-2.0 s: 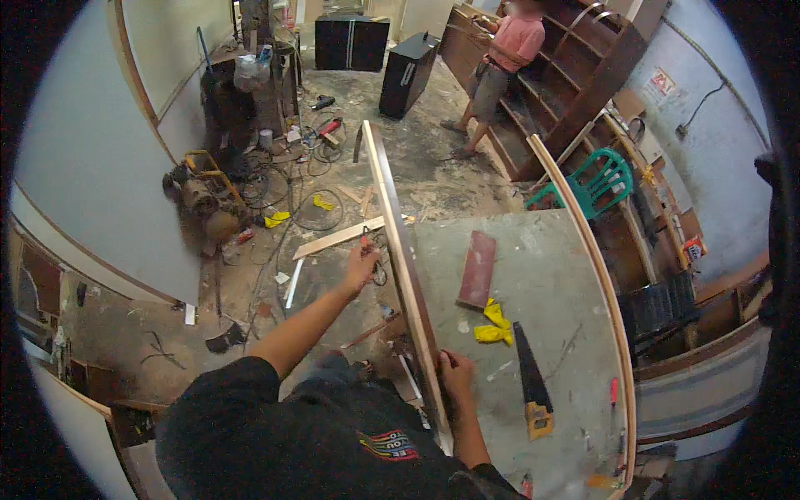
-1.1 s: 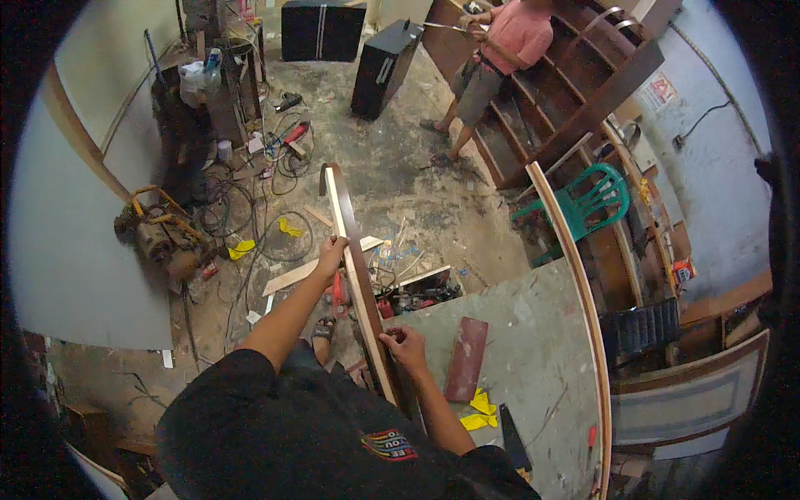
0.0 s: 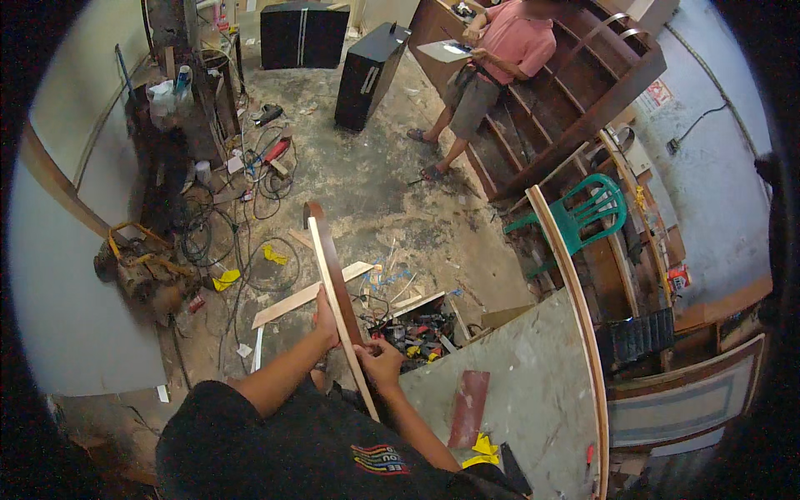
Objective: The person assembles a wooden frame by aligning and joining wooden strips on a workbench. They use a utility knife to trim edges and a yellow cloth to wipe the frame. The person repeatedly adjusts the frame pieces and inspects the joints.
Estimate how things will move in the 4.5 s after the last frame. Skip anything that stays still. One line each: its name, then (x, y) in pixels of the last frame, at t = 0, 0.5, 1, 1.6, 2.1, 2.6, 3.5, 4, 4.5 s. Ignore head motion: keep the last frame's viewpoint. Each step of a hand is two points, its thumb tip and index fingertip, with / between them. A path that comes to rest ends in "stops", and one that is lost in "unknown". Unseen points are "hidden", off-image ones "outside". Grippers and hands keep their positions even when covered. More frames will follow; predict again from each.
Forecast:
long wooden frame rail with brown edging: (355, 352) (353, 345) (352, 334) (352, 331) (359, 340) (356, 351) (354, 344) stops
right hand: (356, 348)/(365, 346) (354, 336)/(362, 335) (351, 328)/(362, 327) (350, 321)/(361, 317) (352, 313)/(367, 311) (339, 278)/(355, 279) (332, 245)/(340, 249) (330, 242)/(339, 246) (325, 235)/(333, 237)

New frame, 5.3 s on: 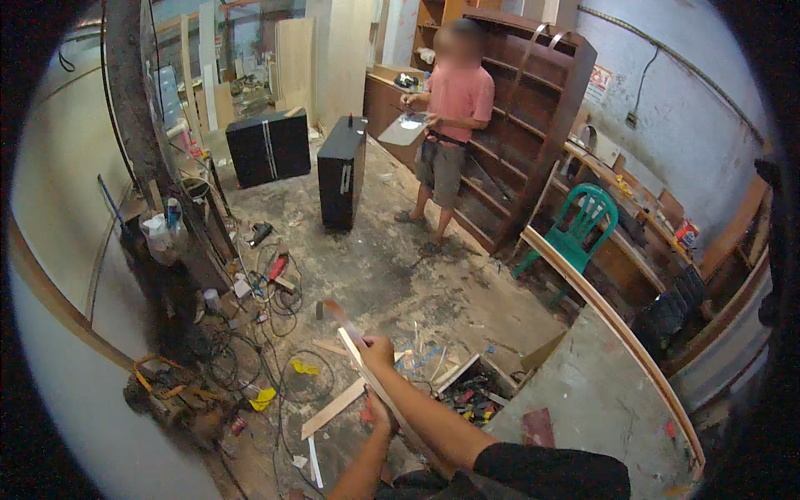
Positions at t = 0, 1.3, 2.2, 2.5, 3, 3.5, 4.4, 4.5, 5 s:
left hand: (367, 385)/(385, 379) (366, 382)/(385, 376) (368, 378)/(391, 375) (363, 379)/(386, 383) (369, 396)/(403, 406) (374, 414)/(416, 422) (379, 418)/(421, 426) (380, 421)/(422, 423) (384, 422)/(424, 425)
right hand: (351, 341)/(359, 342) (349, 335)/(357, 336) (386, 392)/(393, 389) (388, 398)/(398, 390) (414, 431)/(429, 418) (420, 442)/(441, 422) (428, 451)/(452, 431) (429, 451)/(455, 431) (433, 447)/(460, 427)

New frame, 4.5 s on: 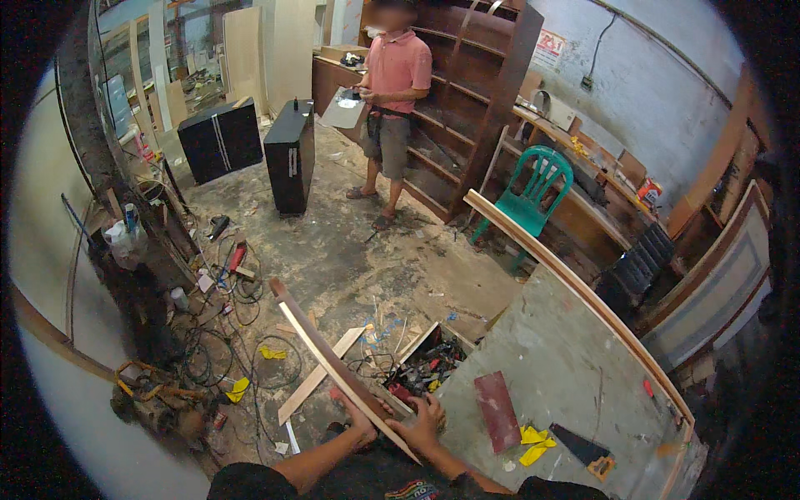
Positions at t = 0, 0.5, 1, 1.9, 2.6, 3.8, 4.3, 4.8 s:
long wooden frame rail with brown edging: (362, 397) (361, 398) (377, 408) (365, 398) (362, 391) (365, 396) stops
left hand: (334, 394)/(377, 394) (340, 395)/(381, 396) (335, 377)/(358, 379) (332, 376)/(355, 370) (329, 372)/(354, 373) (308, 350)/(341, 351) (310, 348)/(340, 352) (314, 348)/(339, 349)
right hand: (384, 421)/(408, 399) (387, 416)/(412, 395) (392, 416)/(405, 408) (369, 397)/(380, 395) (379, 393)/(388, 391) (401, 394)/(405, 393) (401, 395)/(406, 393) (373, 397)/(381, 391)

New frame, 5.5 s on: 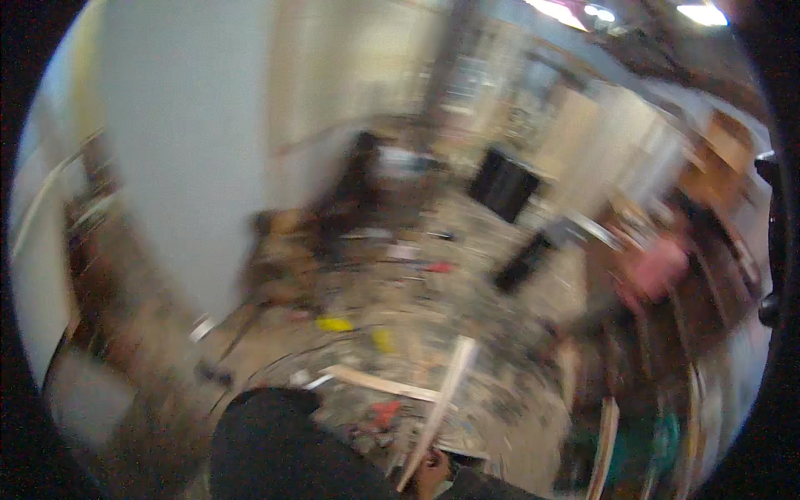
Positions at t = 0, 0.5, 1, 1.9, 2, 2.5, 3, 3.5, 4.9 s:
long wooden frame rail with brown edging: (425, 444) (413, 462) (420, 433) (420, 429) (420, 433) (421, 426) (429, 426) (402, 452) outside
left hand: (356, 381)/(361, 395) (339, 396)/(340, 408) (455, 345)/(455, 355) (454, 344)/(455, 361) (454, 345)/(455, 363) (448, 349)/(456, 364) (448, 348)/(461, 363) (445, 345)/(449, 356) outside
right hand: (424, 452)/(428, 452) (424, 449)/(432, 450) (425, 430)/(433, 432) (440, 394)/(449, 397) (439, 398)/(448, 401) (450, 372)/(465, 374) (457, 357)/(470, 359) (430, 411)/(437, 412) outside

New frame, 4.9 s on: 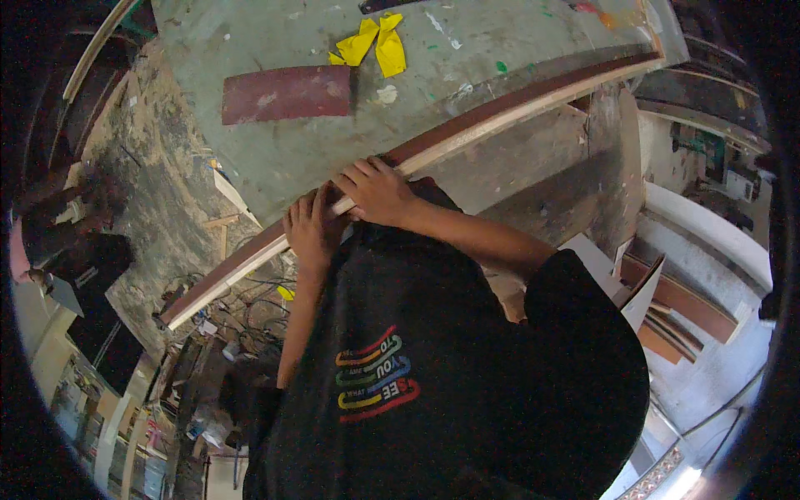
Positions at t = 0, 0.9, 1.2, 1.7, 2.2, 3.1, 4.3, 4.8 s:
long wooden frame rail with brown edging: (381, 171) (370, 178) (359, 185) (395, 167) (402, 171) (410, 168) (401, 159) (409, 155)
left hand: (346, 213)/(325, 182) (353, 206)/(339, 175) (359, 204)/(343, 177) (386, 195)/(353, 167) (391, 195)/(348, 172) (384, 195)/(353, 177) (387, 182)/(357, 160) (380, 159)/(368, 155)
right hand: (357, 211)/(340, 176) (379, 169)/(378, 152) (375, 172)/(375, 156) (430, 166)/(402, 137) (437, 164)/(411, 140) (406, 189)/(382, 166) (410, 147)/(407, 135) (438, 135)/(434, 123)

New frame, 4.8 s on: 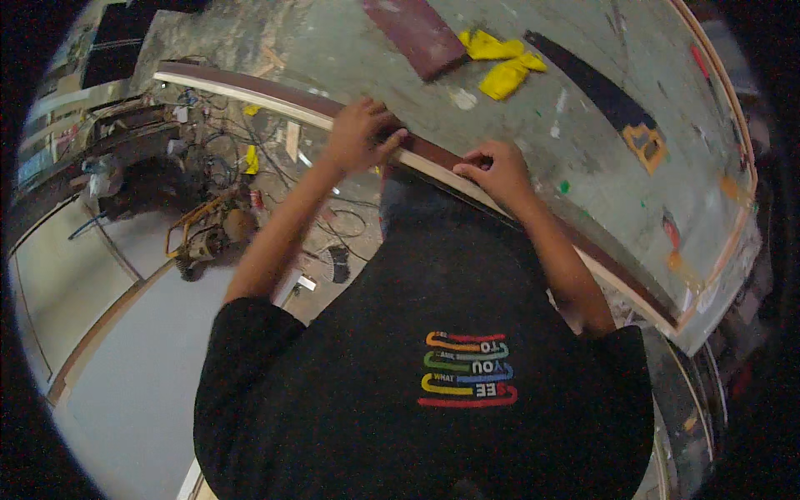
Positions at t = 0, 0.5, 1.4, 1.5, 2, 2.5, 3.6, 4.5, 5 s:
long wooden frame rail with brown edging: (422, 157) (396, 147) (395, 127) (402, 130) (387, 126) (383, 123) (438, 157) (403, 133) (401, 131)
yellow cloth: (502, 61) (502, 61) (502, 61) (502, 61) (502, 61) (502, 61) (503, 57) (437, 130) (412, 115)
left hand: (401, 134)/(397, 123) (405, 135)/(394, 130) (401, 106)/(387, 109) (404, 108)/(390, 107) (340, 82)/(332, 80) (344, 83)/(335, 81) (355, 99)/(353, 96) (365, 97)/(358, 92) (374, 100)/(368, 94)
right hand: (459, 171)/(468, 161) (425, 149)/(443, 143) (406, 111)/(416, 105) (414, 116)/(422, 113) (397, 115)/(414, 110) (379, 106)/(392, 101) (502, 70)/(509, 54) (431, 137)/(443, 123) (409, 123)/(425, 109)

